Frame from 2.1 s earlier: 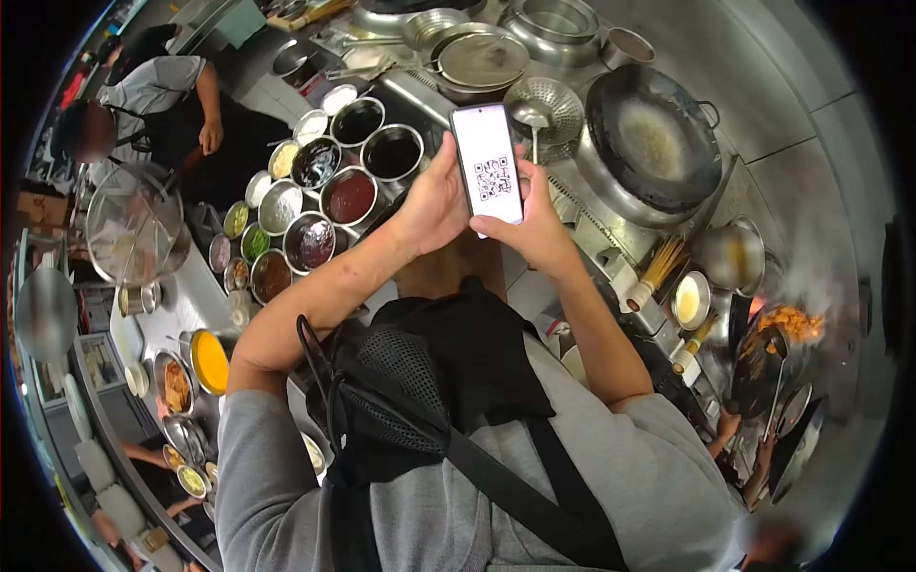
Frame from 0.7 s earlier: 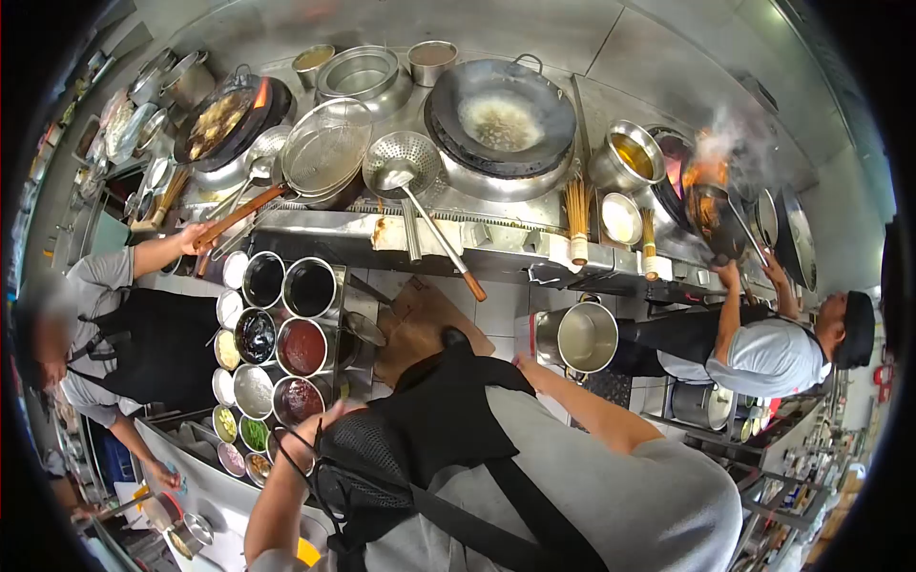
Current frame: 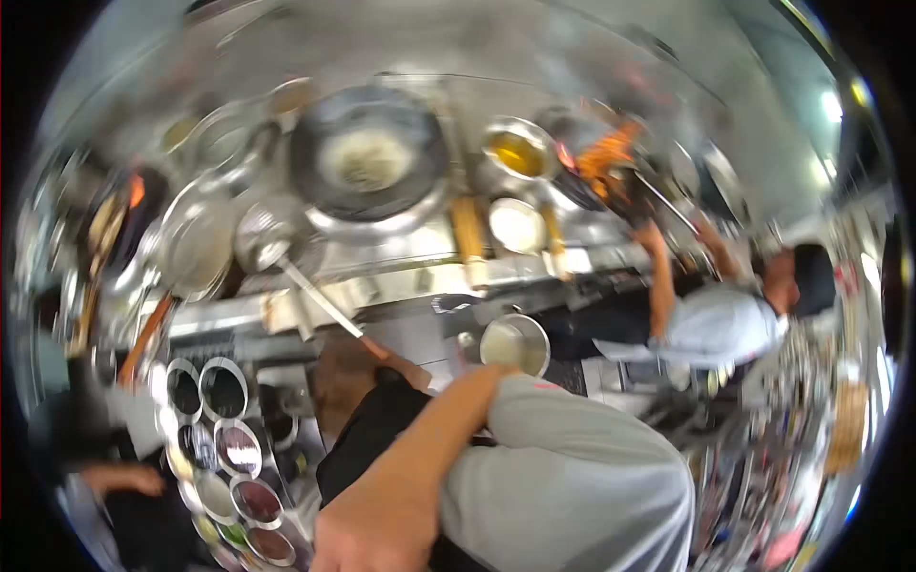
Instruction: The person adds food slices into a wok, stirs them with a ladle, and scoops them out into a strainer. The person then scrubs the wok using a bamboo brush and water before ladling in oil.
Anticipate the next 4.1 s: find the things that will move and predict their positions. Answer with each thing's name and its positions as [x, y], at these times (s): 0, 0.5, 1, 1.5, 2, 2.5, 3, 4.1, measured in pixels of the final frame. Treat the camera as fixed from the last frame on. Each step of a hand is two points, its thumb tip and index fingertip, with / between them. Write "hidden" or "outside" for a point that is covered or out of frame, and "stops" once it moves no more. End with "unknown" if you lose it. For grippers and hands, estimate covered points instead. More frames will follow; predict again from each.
long steel ladle with wooden grip: [318, 297] [318, 297] [312, 266] [244, 140] [278, 136] [288, 225] [307, 308] [307, 308]
shallow steel bowl: hidden hidden hidden hidden hidden hidden outside [224, 490]
pale food slices: hidden hidden hidden hidden hidden hidden outside [210, 495]
left hand: [296, 535]/[307, 533] [268, 523]/[271, 505] unknown
right hand: outside [301, 376]/[304, 370] [345, 314]/[347, 302] [247, 158]/[252, 161] [294, 137]/[279, 140] [385, 239]/[383, 223] [326, 339]/[326, 328] [354, 264]/[353, 246]

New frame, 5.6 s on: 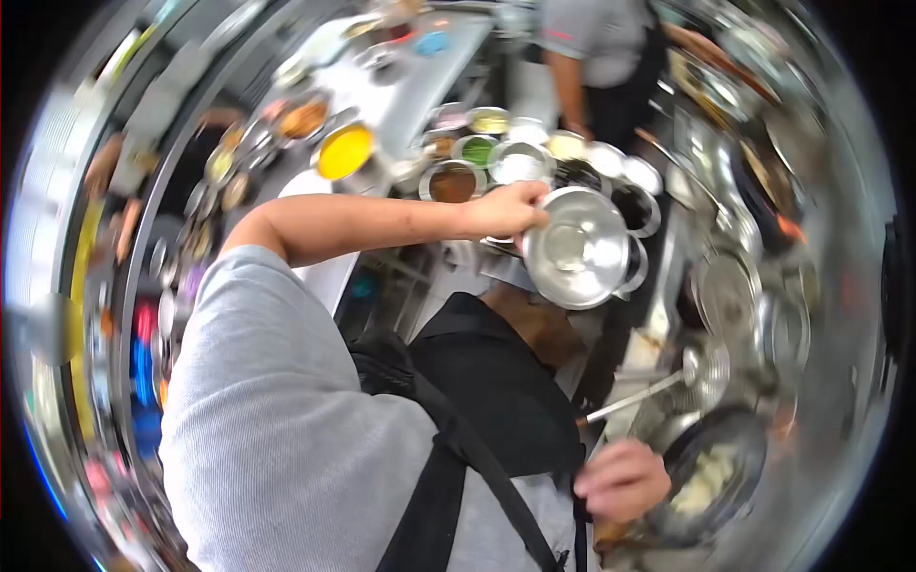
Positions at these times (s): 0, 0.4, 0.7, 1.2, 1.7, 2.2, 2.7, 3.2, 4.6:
shallow steel bowl: [577, 247] [309, 243] [293, 277] [282, 274] stops
left hand: [545, 222]/[546, 219] [292, 260]/[295, 260] [291, 298]/[293, 302] [342, 359]/[351, 378] [346, 296]/[362, 333] [312, 342]/[292, 343] [301, 337]/[292, 338] [303, 338]/[296, 335] [132, 207]/[131, 197]
right hand: [591, 506]/[588, 503] [350, 391]/[324, 396] [283, 314]/[283, 303] [458, 279]/[424, 257] [562, 229]/[576, 233] [561, 259]/[578, 269] [300, 296]/[284, 302] [305, 295]/[290, 292] [271, 281]/[249, 280]

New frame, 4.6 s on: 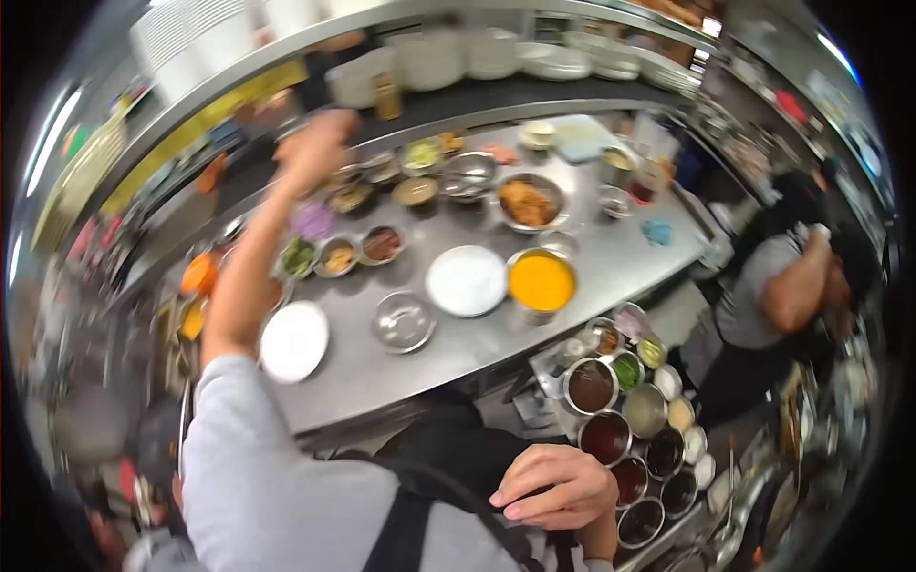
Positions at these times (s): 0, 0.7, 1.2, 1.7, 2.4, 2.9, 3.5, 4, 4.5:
orange cloth: hidden [579, 345] [655, 552] outside outside outside outside outside hidden
left hand: [344, 142]/[351, 128] [562, 356]/[599, 331] [668, 543]/[663, 550] outside outside outside outside outside outside
right hand: [521, 513]/[512, 510] [564, 381]/[602, 344] outside/[651, 564] outside outside outside unknown

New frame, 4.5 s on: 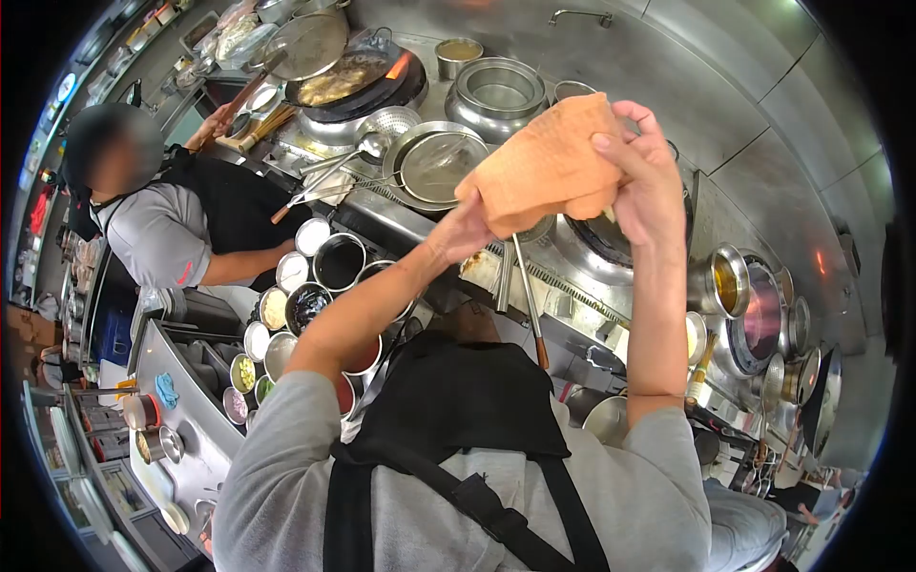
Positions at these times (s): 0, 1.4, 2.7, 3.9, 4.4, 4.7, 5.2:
long steel ladle with wooden grip: [522, 275] [522, 275] [570, 182] [584, 100] [529, 117] [611, 106] [713, 203]
orange cloth: [548, 166] [515, 316] [553, 276] [603, 303] [629, 253] [598, 276] [568, 272]
left hand: [482, 191]/[503, 184] [524, 297]/[516, 298] [561, 276]/[585, 296] [634, 336]/[638, 336] [639, 273]/[636, 242] [613, 282]/[598, 253] [581, 270]/[563, 247]
right hand: [603, 138]/[615, 109] [539, 359]/[538, 368] [569, 235]/[567, 233] [594, 109]/[588, 108] [539, 119]/[542, 126] [635, 109]/[640, 118] [715, 212]/[721, 216]

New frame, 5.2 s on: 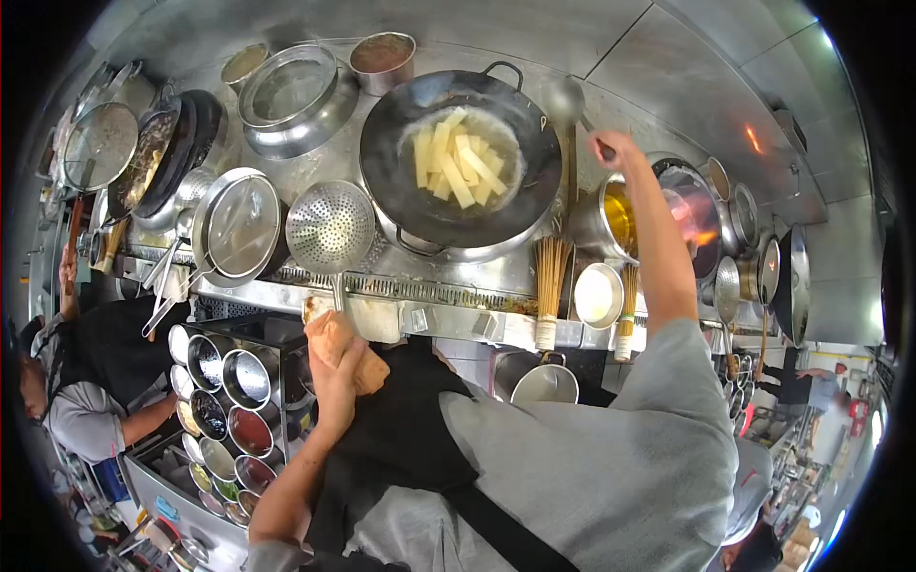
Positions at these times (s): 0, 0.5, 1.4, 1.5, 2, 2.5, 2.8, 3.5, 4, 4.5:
long steel ladle with wooden grip: [585, 123] [426, 62] [253, 231] [258, 278] [451, 447] [554, 429] [513, 380] [335, 301] [474, 241] [506, 271]
pale food slices: [458, 160] [458, 160] [458, 160] [458, 160] [458, 160] [458, 160] [458, 160] [458, 160] [458, 160] [438, 167]
orange cloth: [348, 352] [354, 356] [337, 349] [341, 353] [392, 427] [420, 479] [398, 451] [371, 389] [424, 357] [449, 272]
left hand: [362, 344]/[336, 317] [367, 356]/[356, 317] [346, 343]/[346, 336] [349, 346]/[346, 334] [407, 434]/[395, 400] [438, 484]/[421, 444] [411, 455]/[408, 424] [386, 393]/[372, 346] [445, 362]/[429, 314] [445, 289]/[440, 259]
right hand: [589, 137]/[598, 141] [462, 98]/[470, 101] [300, 231]/[290, 232] [322, 286]/[304, 287] [488, 459]/[482, 458] [557, 440]/[552, 439] [509, 431]/[513, 425] [371, 362]/[380, 345] [476, 301]/[476, 297] [517, 305]/[505, 305]

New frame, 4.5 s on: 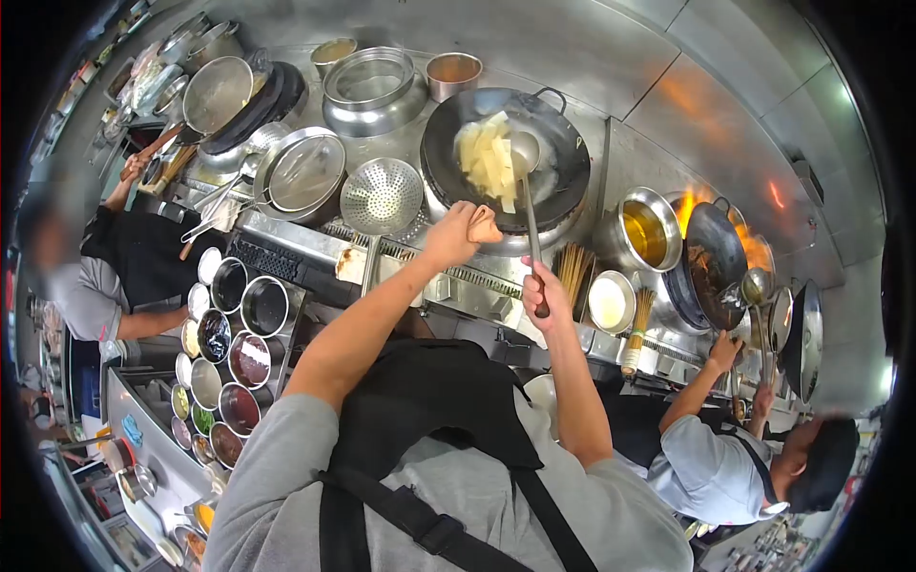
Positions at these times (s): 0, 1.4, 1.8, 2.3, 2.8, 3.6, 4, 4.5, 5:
long steel ladle with wooden grip: [531, 222] [389, 87] [404, 60] [434, 111] [404, 239] [415, 263] [405, 276] [379, 281] [404, 271]
orange cloth: [482, 226] [354, 256] [329, 235] [356, 224] [435, 272] [380, 290] [373, 310] [361, 329] [368, 320]
left hand: [476, 241]/[477, 213] [360, 258]/[365, 238] [338, 233]/[348, 216] [361, 225]/[383, 212] [451, 262]/[450, 258] [393, 286]/[389, 274] [384, 307]/[383, 290] [341, 299]/[370, 305] [362, 324]/[367, 302]
right hand: [537, 265]/[526, 265] [396, 108]/[398, 117] [413, 63]/[400, 64] [418, 170]/[425, 165] [429, 316]/[439, 302] [444, 318]/[451, 320] [422, 330]/[431, 335] [374, 317]/[378, 315] [434, 329]/[445, 323]

